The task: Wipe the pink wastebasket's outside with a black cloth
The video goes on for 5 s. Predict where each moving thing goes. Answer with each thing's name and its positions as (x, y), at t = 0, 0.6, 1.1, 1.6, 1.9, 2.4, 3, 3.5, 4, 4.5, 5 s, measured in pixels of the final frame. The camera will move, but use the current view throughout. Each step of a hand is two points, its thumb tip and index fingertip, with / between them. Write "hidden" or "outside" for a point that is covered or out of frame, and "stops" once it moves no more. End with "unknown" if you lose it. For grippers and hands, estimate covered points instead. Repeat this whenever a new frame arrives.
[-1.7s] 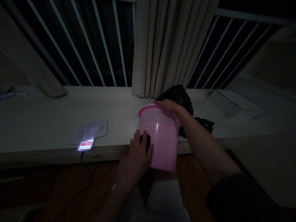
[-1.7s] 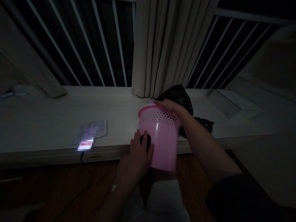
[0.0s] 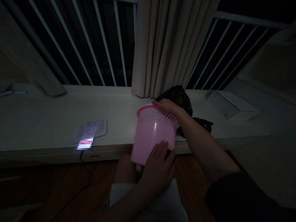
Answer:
black cloth: (166, 154) (145, 140) (148, 139) (167, 141) (175, 154) (169, 142) (161, 142) (175, 149) (159, 152) (164, 139) (149, 127)
left hand: (174, 166)/(175, 151) (148, 144)/(145, 131) (156, 141)/(148, 128) (180, 156)/(174, 137) (184, 167)/(180, 150) (174, 151)/(173, 136) (171, 155)/(165, 134) (189, 172)/(184, 148) (157, 160)/(164, 150) (163, 143)/(168, 141) (149, 130)/(149, 127)
right hand: (151, 102)/(158, 110) (154, 102)/(161, 111) (153, 102)/(159, 111) (154, 102)/(161, 112) (153, 102)/(160, 112) (155, 103)/(161, 111) (155, 102)/(161, 112) (159, 102)/(165, 113) (155, 103)/(161, 112) stops

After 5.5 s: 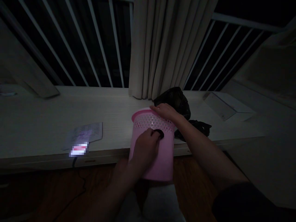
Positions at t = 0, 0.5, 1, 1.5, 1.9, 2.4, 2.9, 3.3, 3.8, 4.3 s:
black cloth: (158, 134) (166, 143) (139, 130) (152, 130) (159, 134) (158, 131) (157, 149) (153, 148) (148, 147) (142, 146)
left hand: (156, 139)/(158, 138) (164, 147)/(166, 146) (139, 132)/(139, 130) (150, 135)/(150, 134) (161, 141)/(163, 138) (155, 138)/(159, 136) (154, 155)/(157, 136) (150, 155)/(158, 139) (148, 152)/(155, 135) (142, 147)/(142, 136)
right hand: (149, 106)/(156, 115) (152, 106)/(160, 116) (156, 106)/(163, 117) stops

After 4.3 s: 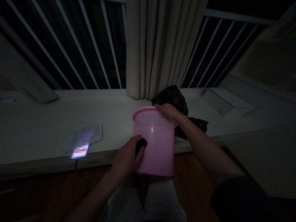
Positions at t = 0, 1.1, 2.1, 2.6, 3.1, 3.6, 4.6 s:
black cloth: (141, 145) (145, 146) (150, 133) (159, 149) (159, 148) (155, 136) (154, 142)
left hand: (141, 145)/(140, 135) (141, 150)/(148, 139) (148, 140)/(152, 132) (150, 150)/(160, 143) (154, 152)/(163, 150) (157, 148)/(160, 142) (156, 155)/(164, 150)

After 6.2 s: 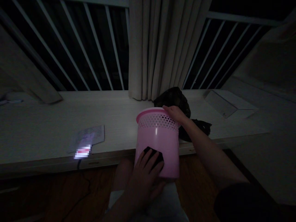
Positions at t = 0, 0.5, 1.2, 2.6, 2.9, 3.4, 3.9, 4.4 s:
pink plastic wastebasket: (158, 142) (160, 142) (164, 142) (161, 142) (161, 143) (161, 145) (161, 148) (163, 151)
black cloth: (153, 159) (160, 158) (154, 150) (163, 144) (163, 141) (158, 145) (156, 144) (160, 133)
left hand: (161, 179)/(163, 163) (167, 175)/(172, 166) (159, 165)/(160, 151) (178, 162)/(175, 148) (174, 159)/(174, 147) (164, 156)/(168, 149) (163, 155)/(167, 144) (172, 144)/(170, 132)
right hand: (162, 106)/(166, 117) (166, 105)/(166, 109) (162, 105)/(165, 110) (156, 105)/(160, 110) (157, 105)/(160, 110) (156, 105)/(159, 111) (161, 106)/(163, 112) (163, 107)/(165, 113)

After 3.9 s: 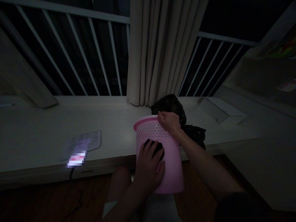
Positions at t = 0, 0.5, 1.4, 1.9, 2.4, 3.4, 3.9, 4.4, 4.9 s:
pink plastic wastebasket: (159, 154) (160, 157) (157, 157) (158, 160) (154, 159) (157, 154) (156, 151) stops
black cloth: (154, 150) (158, 139) (160, 143) (158, 129) (173, 140) (156, 149) (135, 135) (167, 164) (147, 146)
left hand: (161, 161)/(164, 150) (169, 150)/(168, 138) (165, 155)/(171, 144) (158, 134)/(157, 123) (174, 145)/(175, 140) (145, 136)/(152, 137) (139, 137)/(137, 129) (179, 186)/(179, 165) (152, 155)/(149, 141)
right hand: (159, 112)/(160, 118) (160, 113)/(162, 119) (150, 113)/(157, 122) (150, 114)/(153, 120) (147, 114)/(151, 118) (150, 113)/(154, 117) stops

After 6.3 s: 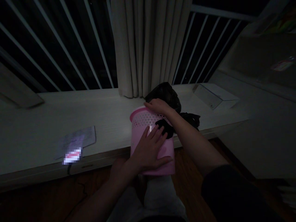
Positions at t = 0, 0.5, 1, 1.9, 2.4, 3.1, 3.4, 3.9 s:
black cloth: (165, 128) (158, 130) (158, 130) (140, 127) (156, 142) (147, 135) (162, 160) (163, 154)
left hand: (172, 161)/(168, 134) (169, 170)/(164, 141) (161, 167)/(158, 142) (143, 130)/(140, 123) (162, 148)/(164, 144) (154, 144)/(157, 138) (169, 175)/(174, 173) (169, 171)/(172, 166)
right hand: (143, 103)/(149, 109) (140, 104)/(146, 110) (134, 106)/(141, 109) (146, 102)/(151, 109) stops

